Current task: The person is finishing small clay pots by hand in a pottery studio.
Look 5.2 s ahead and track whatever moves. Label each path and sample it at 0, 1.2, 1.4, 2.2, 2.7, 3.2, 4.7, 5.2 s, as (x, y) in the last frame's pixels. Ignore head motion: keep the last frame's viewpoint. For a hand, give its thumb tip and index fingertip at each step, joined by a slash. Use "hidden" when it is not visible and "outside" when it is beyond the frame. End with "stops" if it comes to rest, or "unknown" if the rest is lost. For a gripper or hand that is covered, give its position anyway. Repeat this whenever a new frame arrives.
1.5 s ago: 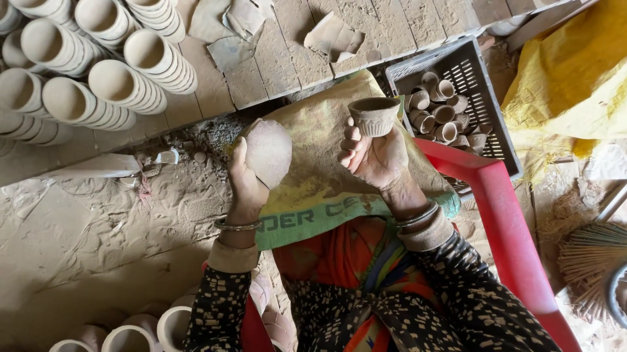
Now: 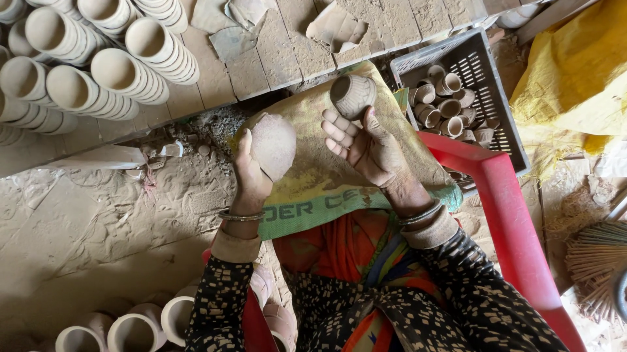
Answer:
small ribbed clay cup: (353, 96) (376, 145) (379, 151) (367, 129) (361, 124) (354, 122) (341, 142) (334, 150)
left hand: (244, 129)/(262, 118) (246, 130)/(264, 120) (245, 129)/(265, 121) (252, 131)/(271, 118) (252, 129)/(273, 116) (254, 127)/(276, 118) (318, 167)/(305, 133) (350, 164)/(334, 127)
right hand: (373, 108)/(339, 109) (400, 111)/(352, 133) (415, 110)/(362, 130) (390, 107)/(344, 112) (377, 110)/(335, 117) (383, 106)/(338, 119) (347, 163)/(346, 151) (351, 163)/(348, 155)

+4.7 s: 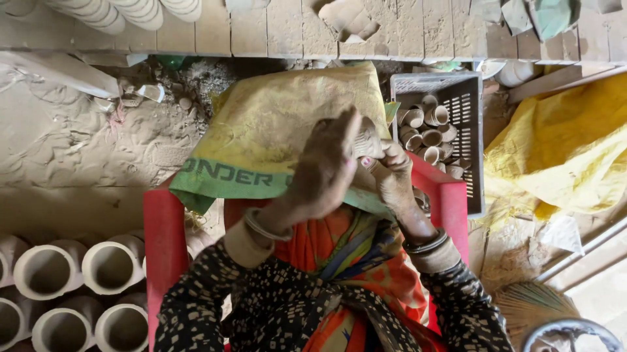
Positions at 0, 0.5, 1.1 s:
small ribbed clay cup: (365, 140) (358, 145) (348, 152)
left hand: (353, 155)/(354, 117) (376, 161)/(370, 122) (347, 106)/(350, 80)
right hand: (365, 161)/(367, 149) (364, 163)/(365, 155) (358, 172)/(363, 172)

